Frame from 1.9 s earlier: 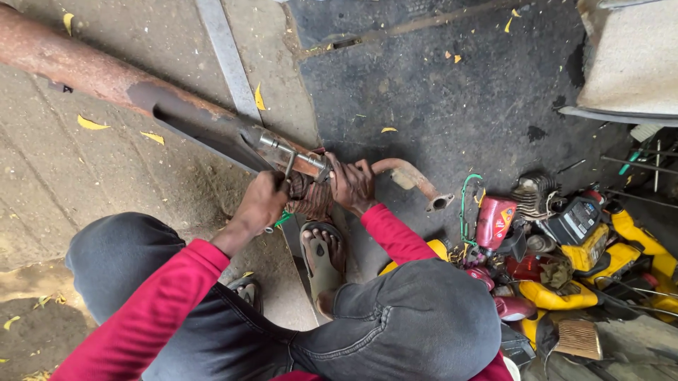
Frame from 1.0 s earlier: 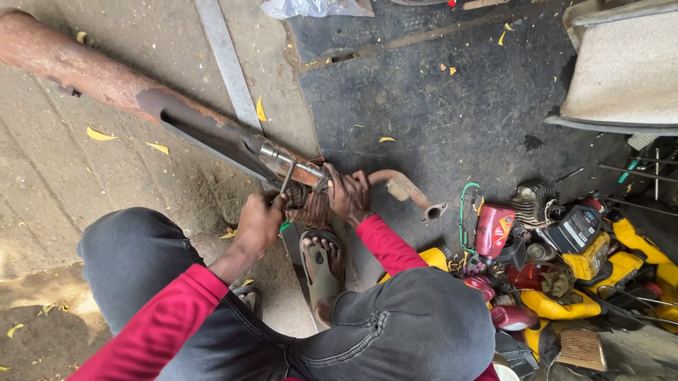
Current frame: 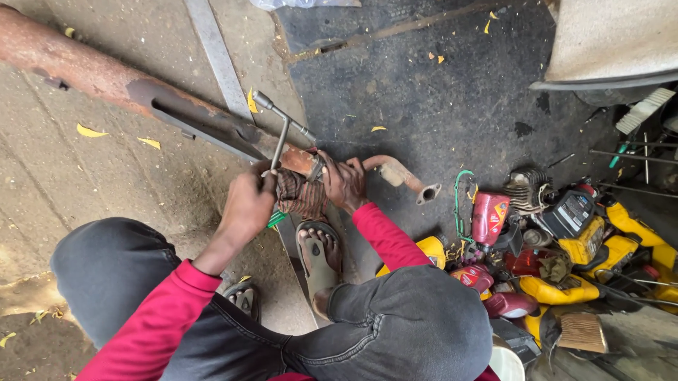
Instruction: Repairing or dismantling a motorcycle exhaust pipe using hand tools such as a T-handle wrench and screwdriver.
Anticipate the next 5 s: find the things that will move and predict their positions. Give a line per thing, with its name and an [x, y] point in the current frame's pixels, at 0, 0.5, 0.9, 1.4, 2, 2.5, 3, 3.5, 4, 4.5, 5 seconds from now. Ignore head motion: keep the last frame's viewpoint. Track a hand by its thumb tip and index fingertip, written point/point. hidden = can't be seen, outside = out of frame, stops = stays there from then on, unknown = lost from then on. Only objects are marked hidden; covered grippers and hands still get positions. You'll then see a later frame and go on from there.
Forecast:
T-handle socket wrench: [284, 130] [287, 150] [292, 144] [296, 143] [295, 145] [295, 144] [288, 145] [289, 152] [293, 138] [284, 134] [278, 141]
left hand: [268, 174]/[273, 165] [318, 170]/[297, 147] [299, 146]/[294, 138] [323, 145]/[308, 147] [320, 148]/[306, 147] [321, 144]/[307, 144] [303, 136]/[297, 142] [302, 150]/[299, 143] [330, 122]/[306, 127] [322, 96]/[307, 123] [322, 107]/[326, 126]
right hand: [326, 168]/[321, 149] [323, 173]/[322, 152] [321, 175]/[320, 154] [321, 176]/[324, 164] [321, 177]/[321, 159] [321, 176]/[321, 156] [320, 173]/[320, 157] [320, 173]/[321, 153] [322, 166]/[321, 147] stops

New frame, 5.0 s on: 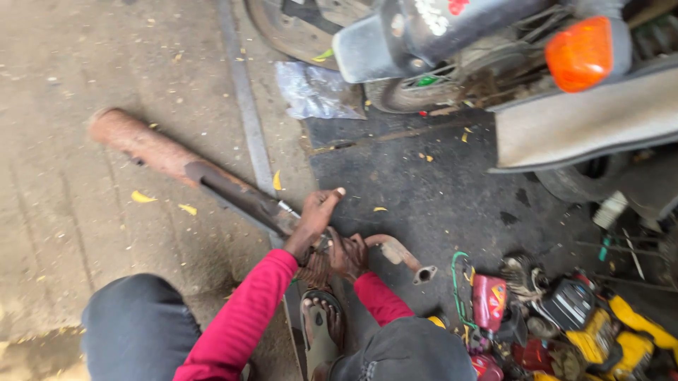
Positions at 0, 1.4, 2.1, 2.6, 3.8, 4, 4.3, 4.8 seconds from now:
T-handle socket wrench: [304, 215] [312, 221] [311, 200] [318, 201] [315, 205] [316, 205] [316, 202] [328, 198]
rusty motorcycle exhaust pipe: [239, 194] [242, 191] [248, 183] [246, 187] stops
left hand: [340, 190]/[343, 205] [315, 232]/[314, 239] [315, 181]/[315, 198] [344, 180]/[337, 196] [352, 155]/[352, 178] [353, 156]/[353, 178] [353, 149]/[347, 169] [350, 187]/[342, 184]

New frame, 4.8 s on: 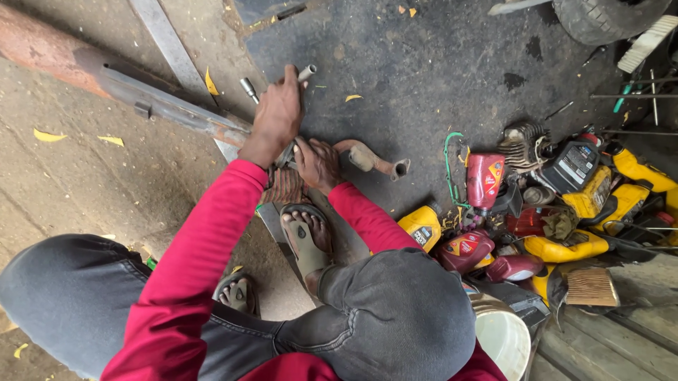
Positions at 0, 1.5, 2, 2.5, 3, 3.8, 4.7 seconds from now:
rusty motorcycle exhaust pipe: [164, 102] [165, 99] [165, 97] [167, 95] [166, 93] [168, 93] [174, 81]
left hand: [302, 82]/[291, 80] [267, 100]/[264, 84] [268, 96]/[269, 74] [268, 102]/[281, 71] [268, 104]/[276, 87] [266, 113]/[279, 103] [316, 79]/[304, 67]
right hand: [298, 149]/[298, 138] [298, 148]/[295, 136] [297, 148]/[295, 135] [297, 148]/[295, 137] [297, 149]/[296, 136] [296, 150]/[292, 137] [290, 146]/[286, 132]

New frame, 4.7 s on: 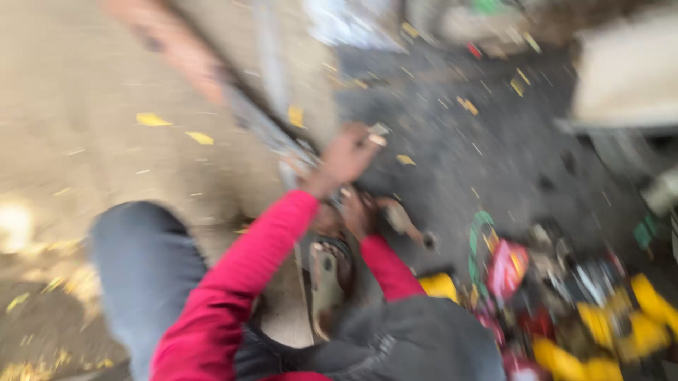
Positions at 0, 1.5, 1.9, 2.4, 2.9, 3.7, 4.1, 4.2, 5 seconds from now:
T-handle socket wrench: [337, 155] [303, 173] [305, 172] [314, 161] [317, 171] [322, 169] [319, 169] [318, 166] [314, 175]
rusty motorcycle exhaust pipe: [260, 122] [246, 140] [248, 140] [254, 129] [242, 137] [241, 137] [240, 134] stops
left hand: [378, 141]/[369, 130] [367, 143]/[362, 162] [364, 153]/[357, 166] [371, 148]/[370, 137] [358, 154]/[355, 159] [361, 159]/[347, 168] [348, 181]/[332, 182] [346, 185]/[328, 185] [330, 196]/[319, 193]
right hand: [336, 191]/[335, 179] [341, 234]/[342, 228] [329, 202]/[331, 200] [334, 194]/[336, 188] [335, 204]/[336, 191] [332, 201]/[336, 201] [333, 199]/[335, 198] [335, 198]/[337, 196] [336, 196]/[335, 192]

